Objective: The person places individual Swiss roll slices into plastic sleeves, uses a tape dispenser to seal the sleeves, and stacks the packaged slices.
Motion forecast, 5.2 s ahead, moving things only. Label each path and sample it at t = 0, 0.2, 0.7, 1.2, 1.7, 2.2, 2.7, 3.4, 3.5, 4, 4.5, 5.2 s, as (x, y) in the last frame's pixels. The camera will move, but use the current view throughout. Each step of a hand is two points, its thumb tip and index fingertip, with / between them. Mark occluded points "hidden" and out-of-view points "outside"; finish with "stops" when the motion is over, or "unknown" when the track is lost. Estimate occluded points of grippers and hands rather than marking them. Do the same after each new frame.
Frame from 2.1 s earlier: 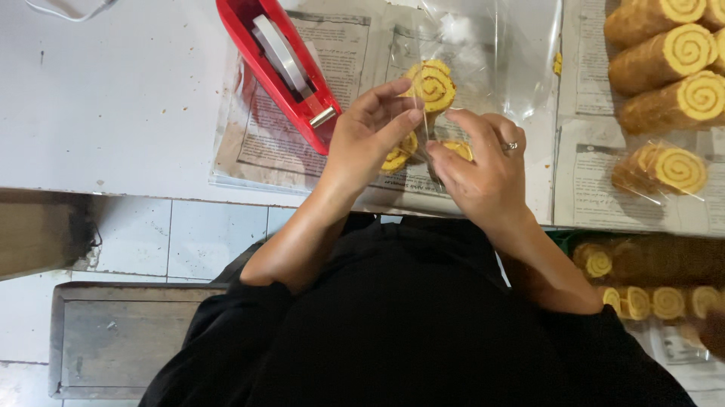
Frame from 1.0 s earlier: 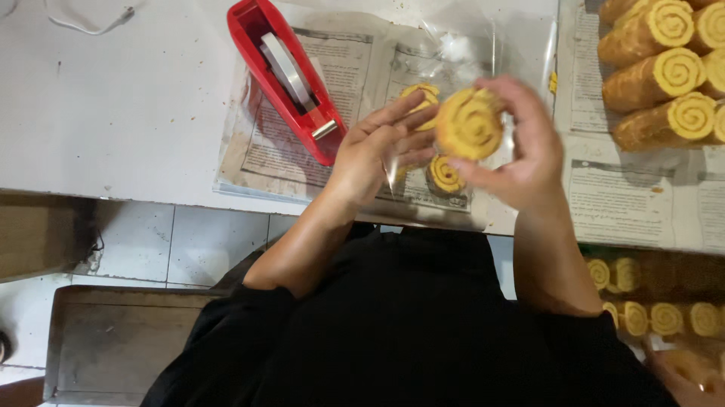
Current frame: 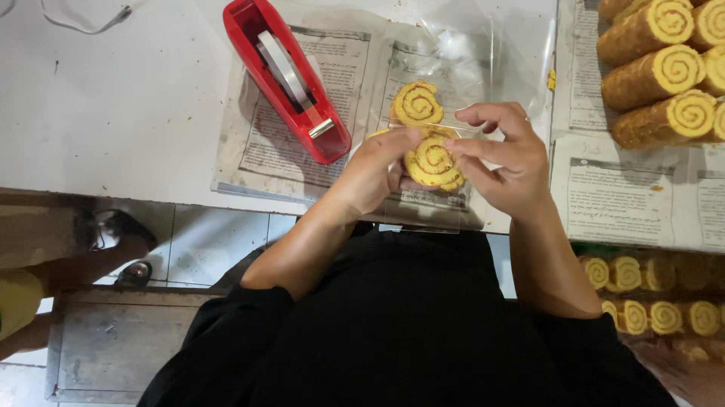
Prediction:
yellow Swiss roll slice: (434, 159) (432, 155) (429, 157) (432, 154) (431, 158) (412, 162) (282, 156) (285, 155) (290, 155) (311, 157) (329, 152) (394, 155)
clear plastic sleeve: (431, 175) (430, 171) (429, 172) (434, 157) (434, 153) (416, 157) (288, 150) (297, 152) (302, 152) (322, 154) (334, 150) (393, 152)
left hand: (409, 123)/(437, 130) (423, 136)/(432, 127) (427, 145)/(435, 132) (430, 154)/(437, 125) (427, 166)/(436, 134) (408, 169)/(415, 129) (267, 167)/(279, 142) (267, 164)/(279, 139) (270, 165)/(282, 133) (293, 161)/(304, 135) (312, 156)/(323, 134) (391, 158)/(396, 130)
right hand: (454, 147)/(450, 144) (456, 169)/(469, 137) (445, 175)/(459, 150) (452, 171)/(458, 172) (448, 155)/(456, 157) (425, 153)/(461, 140) (309, 107)/(323, 115) (329, 142)/(336, 137) (333, 140)/(338, 138) (341, 149)/(351, 141) (368, 120)/(367, 114) (390, 149)/(389, 140)

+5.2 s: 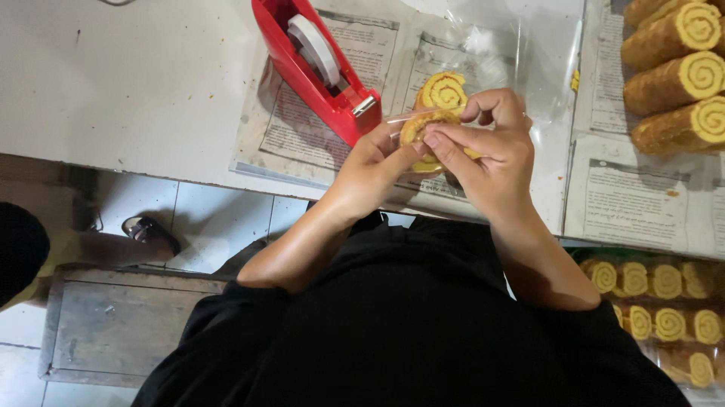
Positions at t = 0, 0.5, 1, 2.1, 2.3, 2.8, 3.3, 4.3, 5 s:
yellow Swiss roll slice: (428, 140) (433, 149) (438, 149) (533, 148) (546, 159) stops
yellow Swiss roll slice: (412, 142) (412, 142) (412, 142) (412, 142) (412, 142) (412, 142) (412, 142) (425, 127) (457, 128)
clear plastic sleeve: (425, 138) (430, 145) (433, 146) (531, 145) (546, 159) stops
clear plastic sleeve: hidden hidden hidden hidden hidden hidden (531, 124) (370, 121) (443, 157)
left hand: (426, 143)/(430, 116) (433, 142)/(443, 120) (435, 148)/(443, 122) (512, 140)/(502, 95) (496, 114)/(492, 79) (467, 106)/(473, 82) (443, 94)/(461, 73) (366, 93)/(376, 76) (431, 120)/(447, 95)
right hand: (430, 131)/(430, 121) (447, 130)/(445, 127) (443, 125)/(445, 118) (558, 144)/(573, 126) (573, 142)/(579, 135) (489, 122)/(500, 112) (558, 90)/(548, 92) (419, 144)/(437, 104) (441, 149)/(501, 116)

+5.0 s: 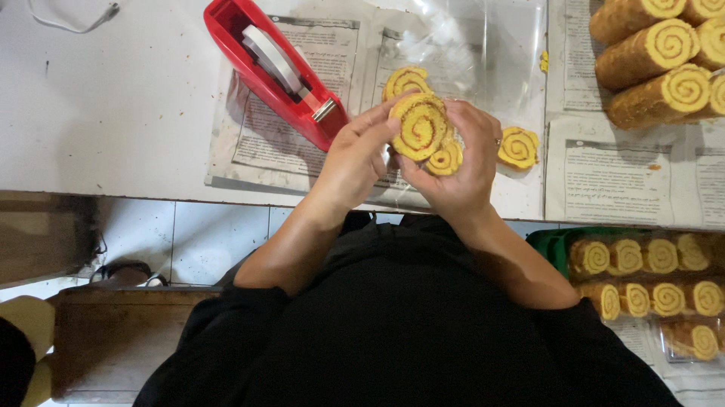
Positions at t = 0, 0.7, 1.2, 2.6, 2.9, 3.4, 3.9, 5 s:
yellow Swiss roll slice: (418, 125) (428, 156) (427, 145) (424, 141) (424, 141) (375, 144) (260, 123) (282, 137)
clear plastic sleeve: (406, 156) (423, 165) (427, 159) (429, 140) (428, 139) (383, 141) (269, 119) (291, 134)
left hand: (390, 120)/(407, 93) (382, 105)/(434, 122) (420, 130)/(426, 116) (425, 154)/(427, 102) (419, 146)/(430, 104) (370, 144)/(373, 109) (255, 125)/(265, 93) (276, 140)/(285, 105)
right hand: (401, 149)/(452, 112) (441, 136)/(439, 137) (425, 172)/(463, 145) (436, 146)/(448, 146) (435, 144)/(455, 141) (400, 136)/(430, 99) (307, 95)/(317, 102) (343, 117)/(357, 112)

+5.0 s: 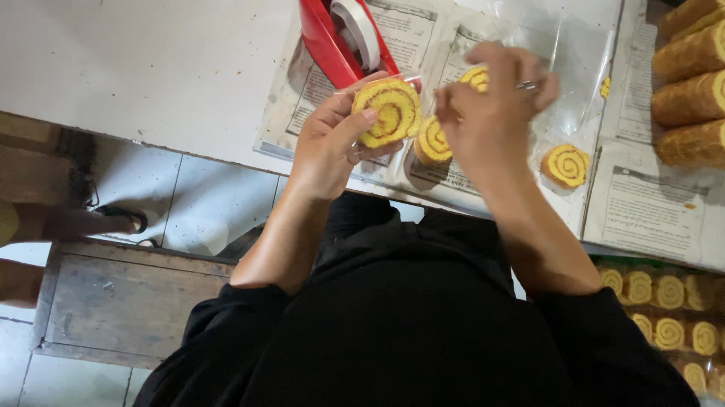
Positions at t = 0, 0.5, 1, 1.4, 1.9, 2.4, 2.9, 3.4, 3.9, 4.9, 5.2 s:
yellow Swiss roll slice: (386, 112) (460, 135) (516, 170) (538, 164) (601, 157) (588, 161) hidden hidden hidden hidden hidden
wrapped Swiss roll slice: hidden hidden hidden hidden (551, 161) (522, 159) (553, 158) (593, 160) (603, 166) (649, 173) (649, 173)
clear plastic sleeve: (387, 112) (458, 131) (516, 170) (542, 163) (601, 157) (588, 161) hidden hidden hidden hidden hidden
left hand: (377, 114)/(385, 82) (457, 136)/(466, 101) (511, 170)/(529, 134) (522, 164)/(536, 110) (576, 136)/(567, 89) (513, 108)/(517, 77) (505, 110)/(509, 77) (526, 117)/(532, 87) (549, 122)/(558, 93) (531, 113)/(530, 86) (477, 104)/(480, 78)
right hand: (430, 105)/(445, 103) (473, 122)/(476, 113) (532, 137)/(550, 103) (552, 166)/(567, 134) (617, 154)/(635, 145) (503, 162)/(522, 165) (545, 163)/(557, 154) (583, 182)/(614, 131) (585, 192)/(619, 147) (524, 120)/(535, 104) (557, 104)/(549, 100)

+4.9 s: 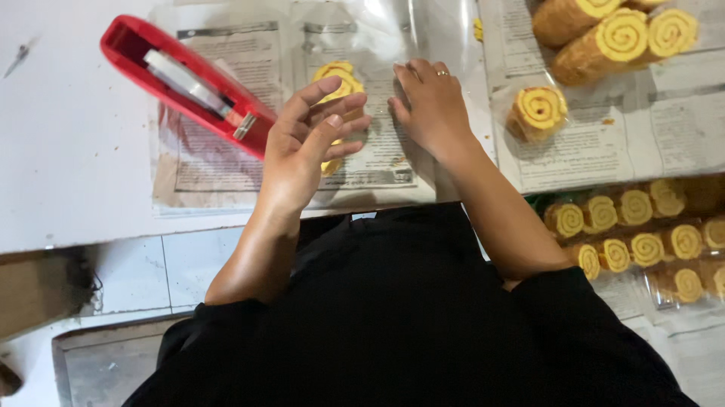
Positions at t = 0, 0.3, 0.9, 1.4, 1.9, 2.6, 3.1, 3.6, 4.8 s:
yellow Swiss roll slice: (331, 158) (331, 158) (331, 158) (304, 150) (384, 117) (354, 158) (355, 173) (350, 166) (329, 155)
clear plastic sleeve: hidden (392, 63) (292, 114) (236, 150) (286, 149) (361, 181) (355, 191) (354, 182) (336, 168)
left hand: (339, 118)/(338, 86) (280, 130)/(285, 98) (301, 124)/(294, 92) (227, 138)/(233, 106) (278, 135)/(290, 112) (338, 155)/(353, 145) (330, 148)/(360, 147) (344, 158)/(354, 144) (323, 158)/(324, 119)
right hand: (397, 101)/(402, 81) (413, 77)/(409, 73) (320, 153)/(320, 138) (301, 177)/(315, 132) (383, 143)/(418, 89) (361, 149)/(378, 88) (375, 160)/(368, 163) (357, 183)/(376, 162) (351, 203)/(354, 187)

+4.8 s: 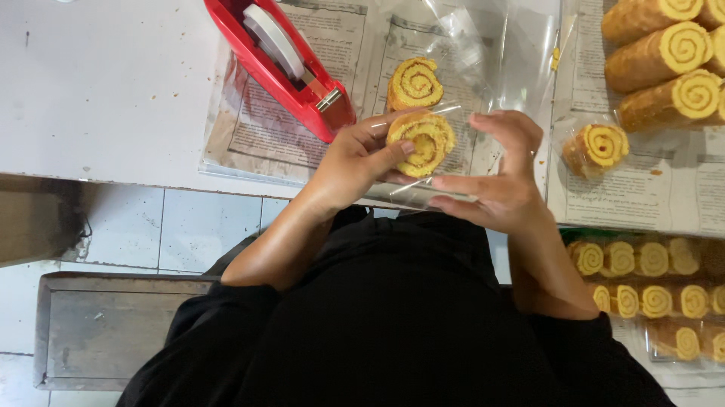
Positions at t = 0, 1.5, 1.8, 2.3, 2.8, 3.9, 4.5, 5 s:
yellow Swiss roll slice: (420, 142) (336, 146) (321, 149) (327, 149) (337, 152) (434, 179) (465, 173) (465, 173)
clear plastic sleeve: (424, 156) (346, 143) (329, 144) (336, 145) (345, 148) (436, 181) (465, 173) (465, 173)
left hand: (416, 144)/(420, 106) (319, 158)/(331, 118) (301, 164)/(315, 124) (307, 163)/(323, 125) (316, 166)/(331, 126) (429, 187)/(442, 146) (409, 138)/(403, 101) (388, 124)/(393, 114)
right hand: (429, 194)/(438, 178) (361, 99)/(358, 78) (314, 87)/(327, 91) (328, 135)/(344, 116) (340, 110)/(362, 122) (436, 173)/(444, 146) (480, 124)/(487, 112) (488, 108)/(500, 102)

